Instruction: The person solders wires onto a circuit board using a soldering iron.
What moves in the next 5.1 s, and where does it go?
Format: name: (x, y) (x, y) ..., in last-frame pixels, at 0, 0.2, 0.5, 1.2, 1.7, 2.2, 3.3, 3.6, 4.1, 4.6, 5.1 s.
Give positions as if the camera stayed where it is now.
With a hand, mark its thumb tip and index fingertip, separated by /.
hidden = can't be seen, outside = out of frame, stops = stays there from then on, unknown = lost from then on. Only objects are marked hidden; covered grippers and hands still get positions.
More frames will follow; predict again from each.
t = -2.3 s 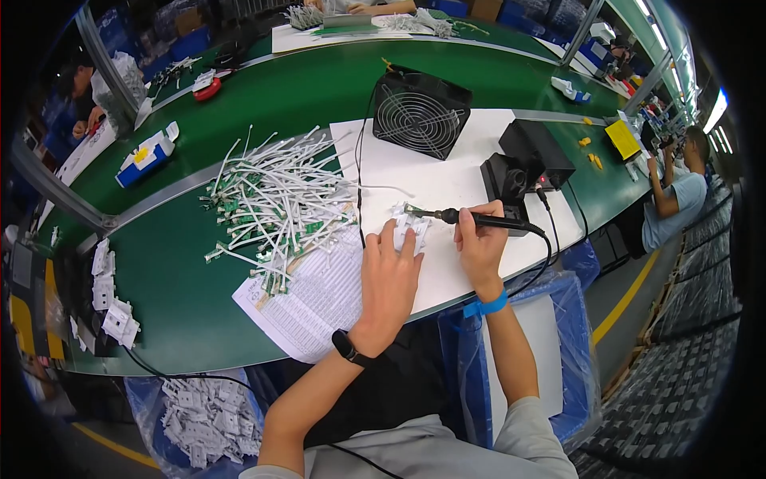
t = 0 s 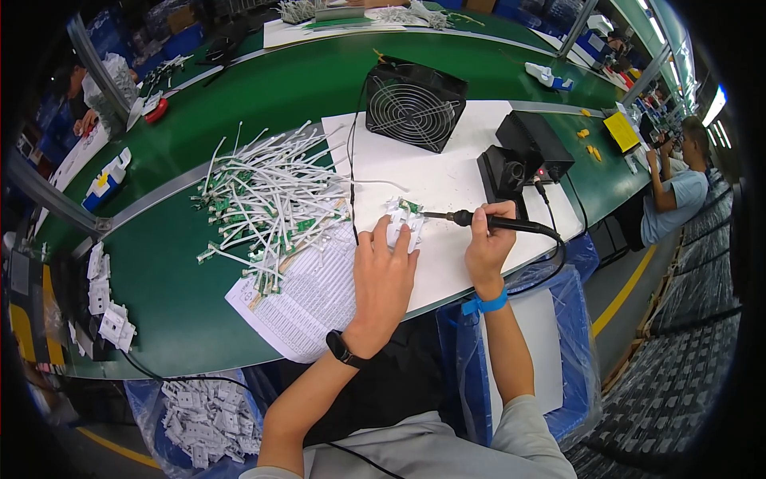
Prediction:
black soldering iron: (485, 220) (483, 219) (495, 224) (544, 185) (541, 176) (535, 170) (537, 178) (532, 178) stops
white plastic housing with wired board: (403, 225) (403, 225) (405, 224) (406, 224) (403, 225) (408, 228) (388, 222) (200, 153) (96, 199) stops
white plastic housing: (116, 326) (116, 326) (116, 326) (116, 326) (116, 326) (116, 326) (116, 326) (116, 326) (116, 326) (118, 323) (171, 317)
left hand: (410, 253)/(403, 229) (410, 253)/(403, 229) (411, 252)/(404, 229) (411, 253)/(404, 229) (412, 254)/(403, 228) (412, 253)/(405, 228) (394, 249)/(383, 217) (203, 159)/(180, 147) (130, 274)/(104, 255) (138, 329)/(105, 298) (139, 294)/(182, 276)
right hand: (475, 207)/(481, 212) (474, 207)/(480, 212) (485, 211)/(491, 215) (532, 175)/(536, 178) (531, 166)/(526, 168) (522, 165)/(519, 161) (527, 182)/(534, 185) (523, 181)/(529, 178) (524, 177)/(530, 171) (530, 182)/(532, 187) (236, 277)/(237, 264)

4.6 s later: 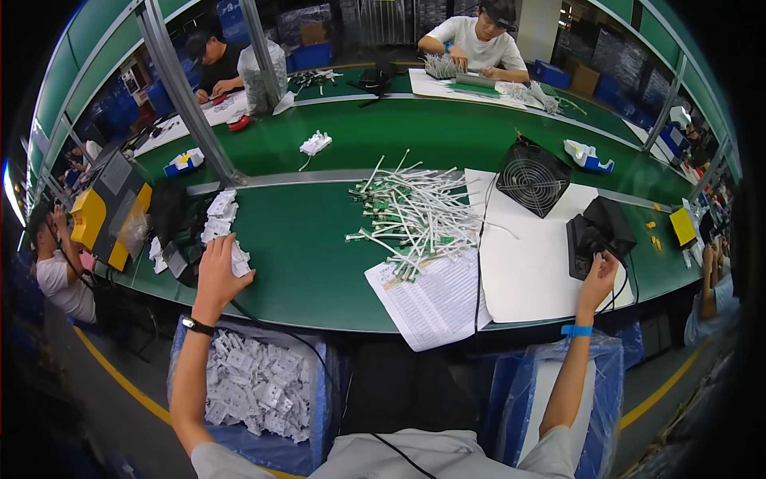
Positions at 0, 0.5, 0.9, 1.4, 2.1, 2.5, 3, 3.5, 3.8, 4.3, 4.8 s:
white plastic housing: (236, 257) (319, 266) (323, 274) (323, 258) (334, 272) (358, 288) (360, 306) (361, 298) (367, 296) (390, 245) (457, 289)
small green circuit board with white wire: hidden hidden (366, 228) (352, 240) (355, 258) (385, 269) (386, 293) (386, 281) (388, 282) (406, 250) (476, 272)
left hand: (247, 272)/(229, 232) (290, 238)/(333, 242) (317, 264)/(340, 250) (318, 255)/(325, 232) (335, 270)/(335, 240) (370, 295)/(374, 268) (384, 310)/(380, 288) (383, 296)/(373, 265) (381, 294)/(377, 270) (404, 235)/(394, 217) (470, 277)/(468, 233)
right hand: (601, 251)/(602, 256) (385, 258)/(390, 248) (371, 233)/(373, 225) (363, 250)/(364, 237) (366, 267)/(368, 255) (384, 279)/(393, 275) (389, 300)/(397, 291) (385, 293)/(397, 284) (387, 298)/(396, 287) (418, 278)/(411, 266) (491, 268)/(492, 267)

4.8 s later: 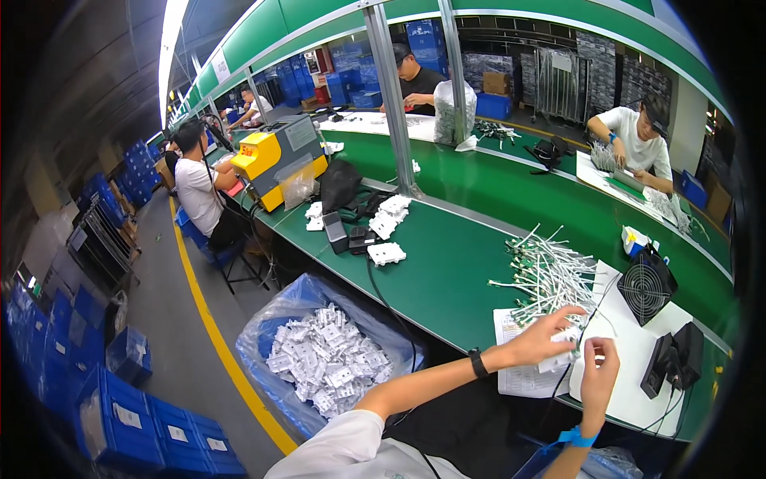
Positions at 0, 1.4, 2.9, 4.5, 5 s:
black soldering iron: (674, 369) (674, 369) (679, 384) (662, 372) (663, 372)
white plastic housing: (560, 348) (604, 366) stops
small green circuit board with white wire: (577, 345) (611, 360) stops
left hand: (572, 347)/(585, 310) (596, 368)/(606, 361) (594, 380)/(604, 358) (590, 384)/(599, 364) (590, 383)/(600, 362)
right hand: (589, 346)/(590, 347) (618, 364)/(616, 368) (683, 380)/(686, 381) (662, 361)/(664, 358) (663, 362)/(664, 359)

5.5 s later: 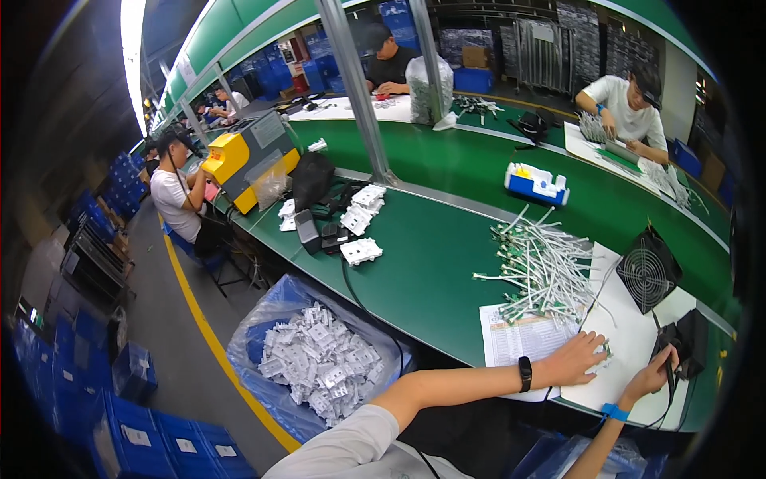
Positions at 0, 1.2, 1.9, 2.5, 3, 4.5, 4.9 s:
black soldering iron: (669, 364) (670, 366) (672, 359) (672, 371) (651, 363) hidden (641, 352)
white plastic housing: (598, 354) (598, 355) (597, 350) (600, 357) (594, 348) (593, 339) (592, 339)
left hand: (589, 376)/(601, 354) (590, 379)/(601, 356) (590, 372)/(601, 351) (592, 381)/(605, 355) (589, 367)/(600, 346) (577, 351)/(594, 340) unknown
right hand: (669, 349)/(669, 346) (670, 355)/(671, 350) (672, 347)/(672, 342) (673, 356)/(673, 352) (653, 349)/(653, 354) unknown

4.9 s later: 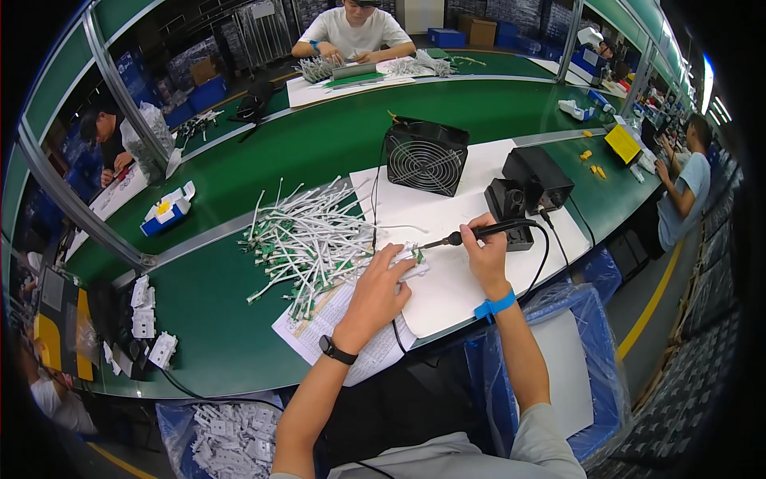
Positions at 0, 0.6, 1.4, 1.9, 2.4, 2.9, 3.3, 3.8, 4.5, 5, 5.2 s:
black soldering iron: (476, 232) (476, 230) (486, 238) (484, 237) (495, 235) (494, 221) (475, 237) (469, 239) (469, 238) (481, 236) (481, 237)
white plastic housing: (411, 261) (412, 261) (431, 256) (455, 249) (457, 249) (439, 243) (431, 251) (422, 251) (417, 251) stops
small green circuit board with white wire: (419, 252) (421, 252) (447, 247) (473, 242) (475, 240) (448, 232) (433, 234) (422, 235) (416, 236) stops
right hand: (459, 225)/(466, 230) (459, 223)/(466, 229) (467, 228)/(472, 236) (456, 234)/(462, 241) (468, 227)/(472, 235) (472, 219)/(480, 210) (458, 230)/(465, 235) (454, 232)/(461, 239) (459, 231)/(466, 237) (472, 226)/(479, 234) (471, 227)/(479, 235)

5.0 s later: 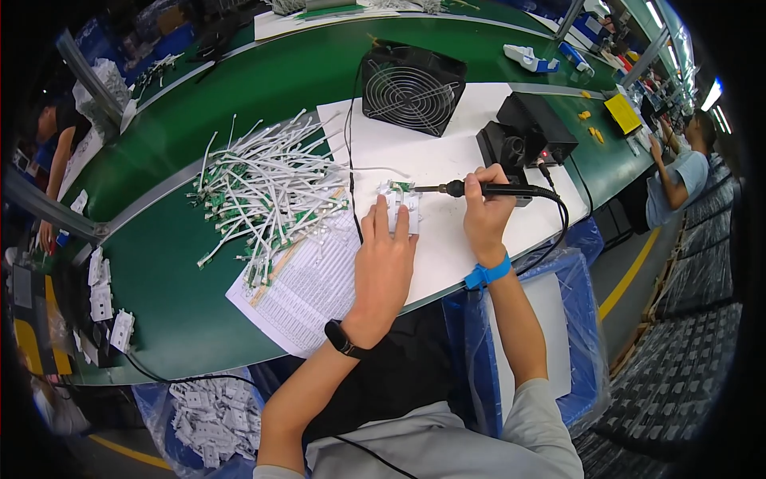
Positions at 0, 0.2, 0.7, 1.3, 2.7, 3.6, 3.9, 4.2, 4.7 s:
black soldering iron: (479, 188) (478, 190) (474, 190) (576, 206) (532, 160) stops
white plastic housing: (399, 207) (398, 209) (396, 208) (399, 211) (65, 296) hidden hidden hidden hidden
white plastic housing: (122, 331) (122, 331) (122, 331) (122, 331) (122, 331) (124, 325) (144, 320) (148, 324) (155, 301)
small green circuit board with white wire: (400, 187) (399, 187) (397, 187) (401, 191) (138, 240) (62, 232) stops
small green circuit board with white wire: hidden hidden hidden hidden hidden (208, 258) (208, 258) (201, 257) (183, 170)
left hand: (409, 237)/(400, 209) (410, 237)/(400, 209) (410, 237)/(400, 209) (415, 237)/(402, 209) (177, 230)/(152, 213) (143, 331)/(119, 315) (173, 327)/(128, 293) (189, 320)/(132, 288) (163, 294)/(171, 255)
right hand: (465, 174)/(473, 184) (465, 175)/(473, 186) (462, 176)/(471, 186) (564, 180)/(564, 192) (517, 176)/(521, 189) (425, 234)/(439, 242) (217, 264)/(207, 247) (208, 253)/(205, 247) (185, 185)/(192, 178)

